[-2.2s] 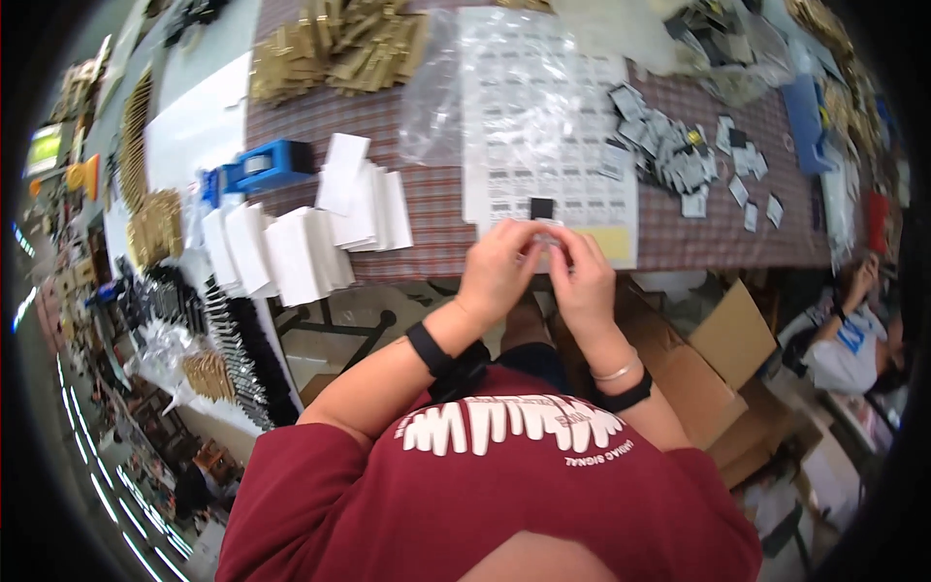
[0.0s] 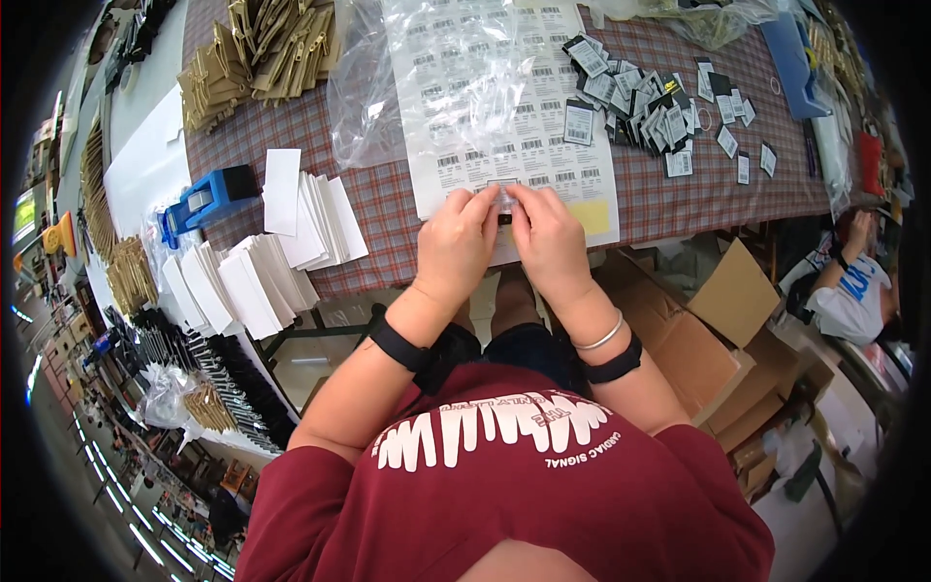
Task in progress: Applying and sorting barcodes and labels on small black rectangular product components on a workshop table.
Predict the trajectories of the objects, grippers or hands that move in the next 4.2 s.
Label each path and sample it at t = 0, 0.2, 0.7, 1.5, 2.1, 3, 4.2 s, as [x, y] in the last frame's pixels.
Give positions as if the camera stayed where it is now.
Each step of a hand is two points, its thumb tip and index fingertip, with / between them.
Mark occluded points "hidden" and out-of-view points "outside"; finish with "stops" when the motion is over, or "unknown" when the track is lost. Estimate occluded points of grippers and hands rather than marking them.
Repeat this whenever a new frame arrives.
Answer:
small black rectangular tag: [503, 204] [503, 204] [503, 204] [502, 201] [505, 198] [463, 170] [458, 168]
white barcode sticker: [503, 198] [503, 198] [506, 192] [506, 192] [508, 191] [457, 165] [455, 165]
small black rectangular tag: [579, 122] [579, 122] [579, 122] [579, 122] [579, 122] [577, 122] [524, 202]
white barcode sticker: [579, 125] [579, 125] [579, 125] [579, 125] [579, 125] [576, 125] [527, 200]
left hand: [491, 213]/[496, 190] [468, 215]/[494, 192] [485, 220]/[494, 172] [492, 218]/[497, 180] [475, 273]/[510, 219] [460, 228]/[465, 180] [512, 213]/[526, 220]
right hand: [517, 209]/[512, 190] [539, 212]/[516, 192] [541, 208]/[528, 185] [532, 220]/[525, 208] [535, 227]/[517, 199] [572, 149]/[587, 111] [538, 225]/[537, 219]

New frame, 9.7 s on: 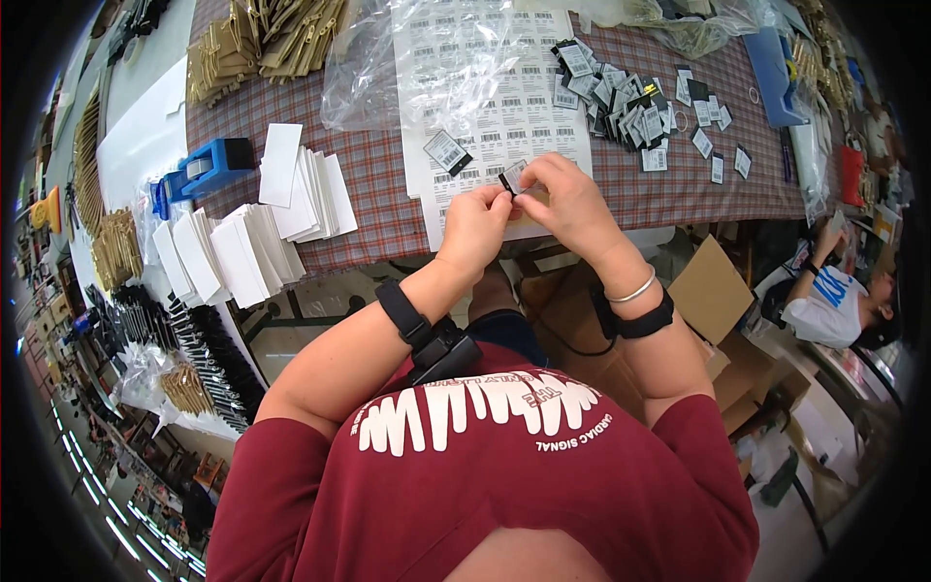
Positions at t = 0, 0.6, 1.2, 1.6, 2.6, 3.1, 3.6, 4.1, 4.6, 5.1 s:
small black rectangular tag: [514, 178] [511, 183] [507, 189] [506, 186] [512, 187] [516, 191] [515, 194] [520, 192] [531, 170] [533, 170]
white barcode sticker: [516, 175] [514, 176] [512, 180] [511, 176] [517, 174] [518, 175] [527, 175] [546, 178] [599, 157] [548, 155]
left hand: [508, 194]/[519, 201] [508, 197]/[518, 201] [503, 200]/[503, 175] [505, 193]/[506, 175] [508, 191]/[511, 171] [510, 191]/[512, 174] [511, 196]/[518, 170] [511, 199]/[519, 172] [515, 174]/[517, 153] [537, 178]/[536, 146]
right hand: [527, 196]/[532, 187] [523, 193]/[529, 187] [526, 193]/[534, 186] [520, 195]/[523, 187] [529, 192]/[533, 180] [527, 197]/[531, 184] [538, 188]/[542, 184] [554, 177]/[557, 178] [607, 160]/[599, 155] [562, 158]/[549, 145]

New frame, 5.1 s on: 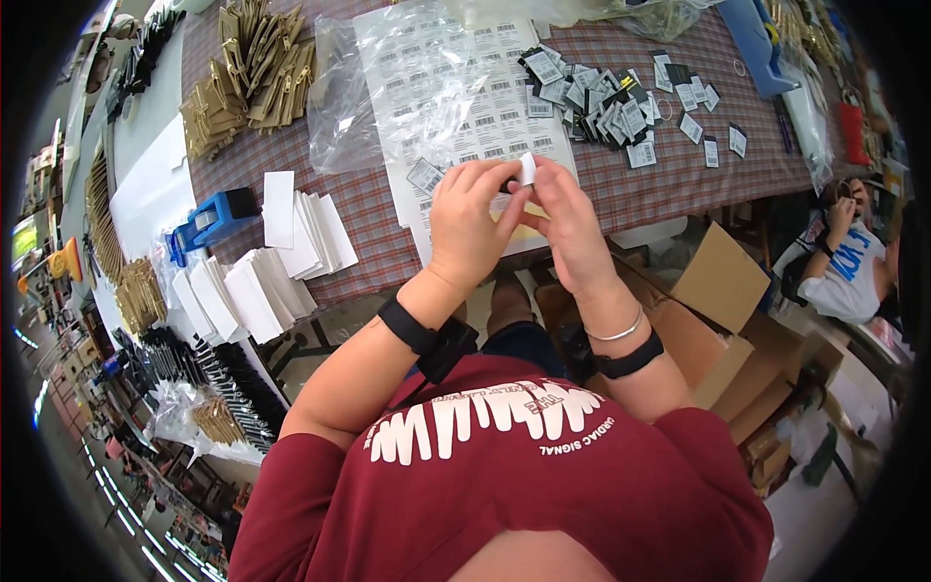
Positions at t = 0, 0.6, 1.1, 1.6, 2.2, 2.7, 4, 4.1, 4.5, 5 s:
white barcode sticker: [527, 169] [463, 194] [511, 203] [514, 194] [519, 167] stops
left hand: [519, 193]/[513, 163] [463, 200]/[469, 191] [498, 209]/[504, 195] [499, 194]/[487, 191] [499, 179]/[505, 166] [500, 179]/[504, 165] [502, 177]/[506, 165] [502, 177]/[506, 165] [503, 176]/[506, 164] [489, 182]/[505, 168]
right hand: [539, 171]/[529, 158] [528, 193]/[517, 183] [519, 211]/[520, 207] [518, 206]/[525, 197] [521, 194]/[525, 176] [523, 192]/[526, 171] [523, 191]/[526, 169] [523, 191]/[526, 169] [521, 191]/[522, 168] [538, 202]/[523, 172]

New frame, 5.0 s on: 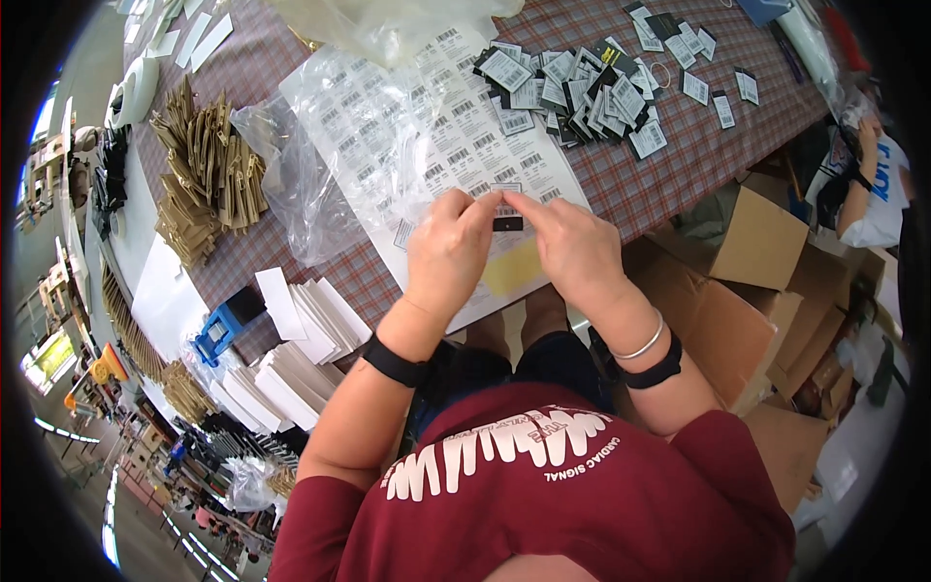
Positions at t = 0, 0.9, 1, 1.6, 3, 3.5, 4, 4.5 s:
small black rectangular tag: [508, 211] [503, 214] [504, 213] [521, 218] [521, 218] [521, 218] [425, 243] [425, 237]
white barcode sticker: [506, 201] [504, 212] [505, 211] [526, 215] [526, 215] [526, 215] [420, 242] [422, 233]
left hand: [483, 218]/[496, 198] [453, 237]/[491, 210] [449, 237]/[489, 212] [450, 229]/[483, 202] [490, 228]/[498, 169] [408, 300]/[384, 261] [425, 264]/[383, 223] [530, 247]/[543, 202]
right hand: [543, 226]/[517, 197] [538, 241]/[522, 212] [538, 240]/[523, 211] [517, 230]/[509, 203] [636, 526]/[593, 500] [541, 373]/[522, 323] [563, 291]/[557, 259] [704, 136]/[711, 126]

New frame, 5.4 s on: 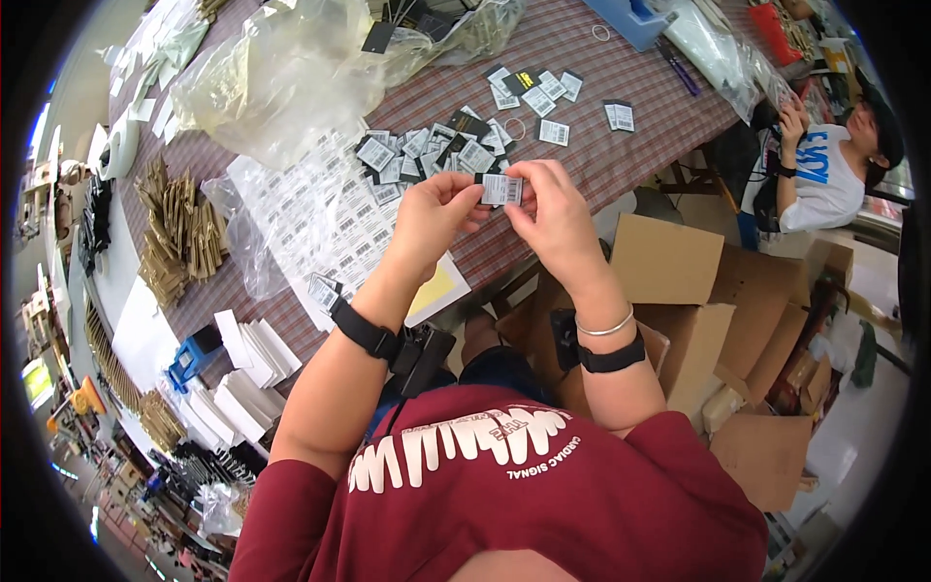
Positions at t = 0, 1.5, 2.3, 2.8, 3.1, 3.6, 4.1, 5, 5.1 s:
small black tag with barcode label: [499, 189] [471, 242] [458, 235] [459, 232] [450, 242] [441, 254] [426, 259] [440, 267] hidden
left hand: [475, 183]/[476, 180] [456, 254]/[454, 239] [444, 251]/[445, 235] [444, 250]/[445, 233] [438, 259]/[438, 241] [440, 259]/[438, 241] [428, 269]/[429, 248] [442, 271]/[445, 249] [438, 273]/[442, 251]
right hand: [513, 204]/[521, 169] [467, 263]/[473, 263] [460, 255]/[466, 253] [462, 253]/[468, 251] [453, 266]/[459, 264] [463, 269]/[463, 265] [446, 273]/[448, 271] [456, 272]/[462, 272] [451, 275]/[457, 275]

